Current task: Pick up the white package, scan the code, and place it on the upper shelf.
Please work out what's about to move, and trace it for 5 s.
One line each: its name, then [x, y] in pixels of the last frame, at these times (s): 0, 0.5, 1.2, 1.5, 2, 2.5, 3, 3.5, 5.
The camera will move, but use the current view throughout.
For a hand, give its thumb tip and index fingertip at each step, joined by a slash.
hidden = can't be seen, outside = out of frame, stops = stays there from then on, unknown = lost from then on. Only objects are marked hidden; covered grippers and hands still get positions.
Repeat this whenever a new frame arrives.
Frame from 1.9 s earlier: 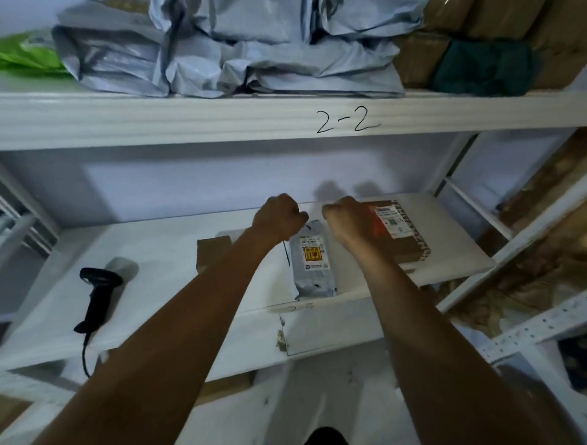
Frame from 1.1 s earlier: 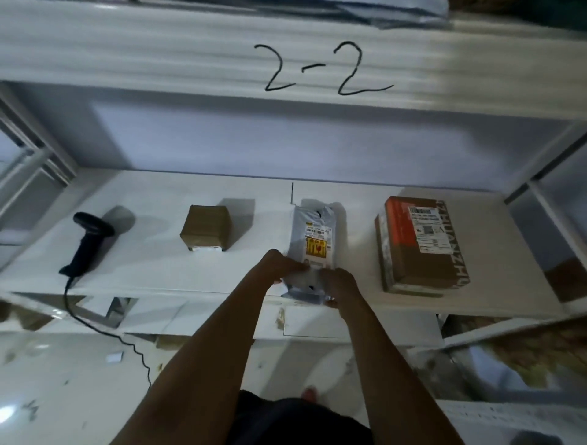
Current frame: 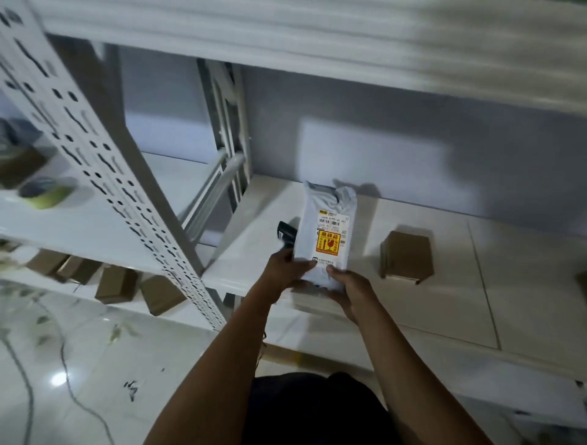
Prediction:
white plastic package with yellow sticker: [325, 236] [331, 241] [327, 244] [329, 247] [330, 247] [335, 246] [335, 246] [330, 246] [361, 245]
black corded barcode scanner: [287, 235] [291, 241] [282, 235] [291, 226] [302, 199] [314, 230] [314, 235] [285, 242] [281, 254]
left hand: [315, 266]/[308, 257] [294, 258]/[278, 254] [296, 243]/[291, 246] [302, 232]/[302, 237] [316, 205]/[314, 208] [326, 237]/[328, 243] [326, 241]/[329, 248] [293, 263]/[289, 257] [341, 267]/[330, 263]
right hand: [324, 271]/[324, 269] [330, 272]/[333, 268] [329, 268]/[334, 273] [327, 270]/[333, 274] [327, 272]/[333, 274] [328, 271]/[332, 276] [328, 272]/[332, 276] [328, 272]/[335, 276] [358, 283]/[358, 278]

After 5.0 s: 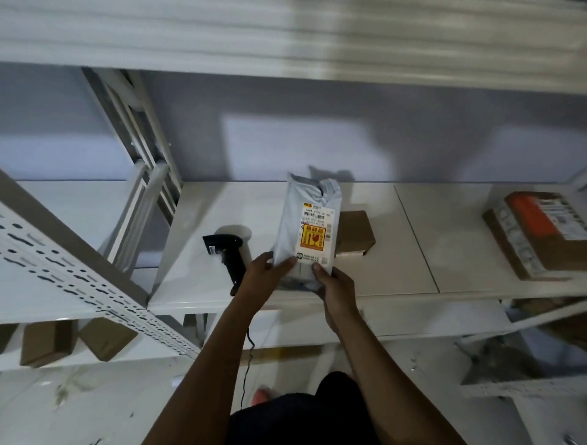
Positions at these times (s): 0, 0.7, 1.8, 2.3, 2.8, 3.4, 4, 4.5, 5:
white plastic package with yellow sticker: [308, 231] [462, 241] outside outside outside outside outside outside outside
left hand: [294, 258]/[283, 256] [475, 295]/[449, 282] outside outside outside outside outside outside unknown
right hand: [312, 268]/[311, 264] [483, 299]/[472, 286] outside outside outside outside outside outside unknown

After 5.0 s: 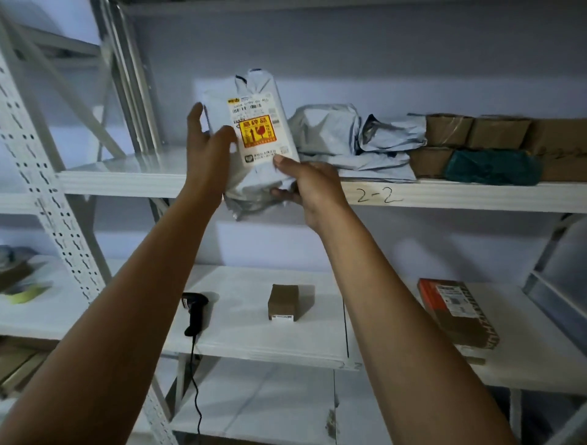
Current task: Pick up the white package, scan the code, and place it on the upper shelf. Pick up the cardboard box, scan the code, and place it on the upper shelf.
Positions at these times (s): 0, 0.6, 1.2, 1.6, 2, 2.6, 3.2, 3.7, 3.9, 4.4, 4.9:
white plastic package with yellow sticker: [251, 138] [264, 116] [269, 127] [269, 130] [269, 130] [265, 121] [264, 147] [264, 147] hidden hidden hidden
left hand: [232, 134]/[206, 109] [238, 103]/[242, 107] [251, 119]/[251, 124] [254, 124]/[262, 128] [260, 116]/[258, 107] [263, 121]/[247, 145] [298, 207]/[284, 232] [378, 273]/[371, 287] [413, 293]/[410, 302] [462, 320]/[455, 323] [443, 334]/[439, 331]
right hand: [275, 162]/[277, 166] [273, 119]/[280, 116] [275, 129]/[286, 118] [280, 129]/[288, 131] [275, 126]/[287, 124] [282, 127]/[289, 125] [311, 201]/[317, 213] [393, 270]/[395, 279] [449, 288]/[448, 292] [484, 330]/[490, 338] [478, 333]/[485, 335]

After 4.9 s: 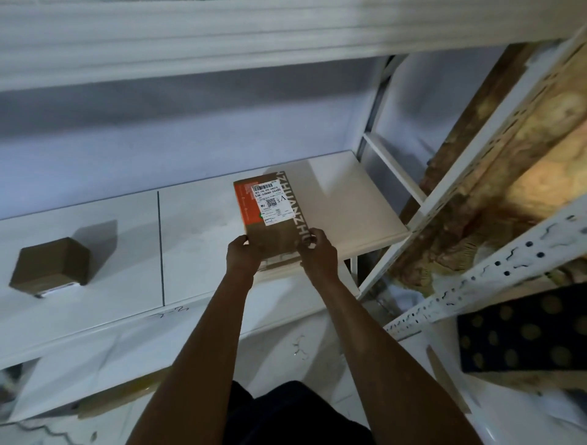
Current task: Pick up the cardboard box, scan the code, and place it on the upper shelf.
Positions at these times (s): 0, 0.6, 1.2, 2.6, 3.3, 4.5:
brown and orange cardboard box: [271, 216] [201, 221] outside outside outside outside
left hand: [260, 250]/[259, 244] [197, 271]/[202, 248] [21, 276]/[36, 257] outside outside outside
right hand: [293, 239]/[303, 234] [241, 240]/[252, 242] [70, 257]/[105, 240] outside outside outside

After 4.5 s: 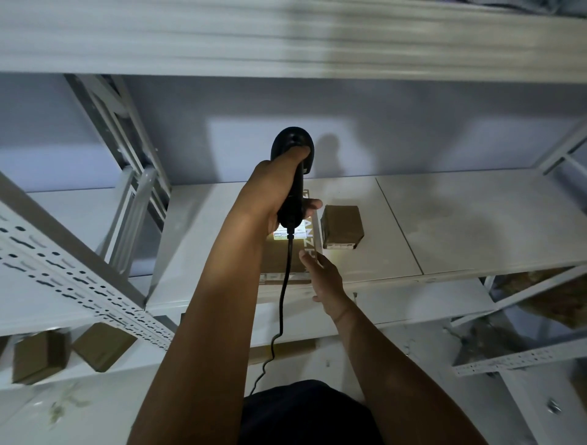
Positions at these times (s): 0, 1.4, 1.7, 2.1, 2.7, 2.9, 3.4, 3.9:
black corded barcode scanner: [293, 172] [291, 168] [288, 169] [287, 177] [283, 187] [281, 190] [281, 193] [281, 196]
left hand: [310, 155]/[299, 167] [305, 149]/[301, 170] [302, 150]/[297, 170] [297, 156]/[295, 175] [294, 168]/[292, 185] [292, 172]/[290, 188] [293, 176]/[289, 191] [291, 180]/[288, 194]

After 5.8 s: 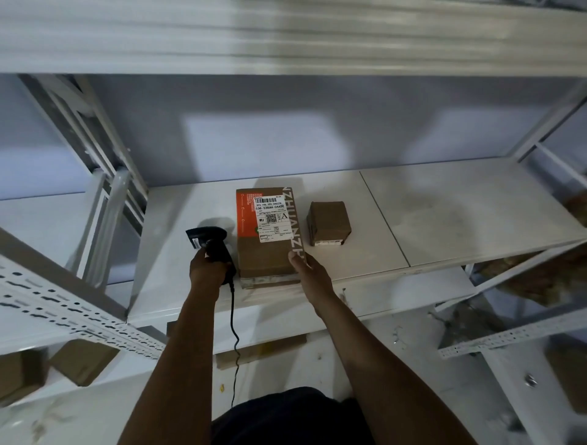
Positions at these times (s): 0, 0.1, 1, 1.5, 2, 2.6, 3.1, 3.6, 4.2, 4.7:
brown and orange cardboard box: [269, 235] [269, 234] [274, 232] [309, 225] [480, 232] outside outside outside outside hidden
left hand: [229, 270]/[216, 251] [226, 273]/[215, 251] [248, 244]/[252, 244] [277, 242]/[272, 238] [450, 264]/[426, 240] outside outside outside outside outside
right hand: [292, 250]/[290, 250] [291, 249]/[290, 251] [292, 258]/[294, 255] [325, 271]/[327, 258] [506, 282]/[487, 263] outside outside outside outside outside

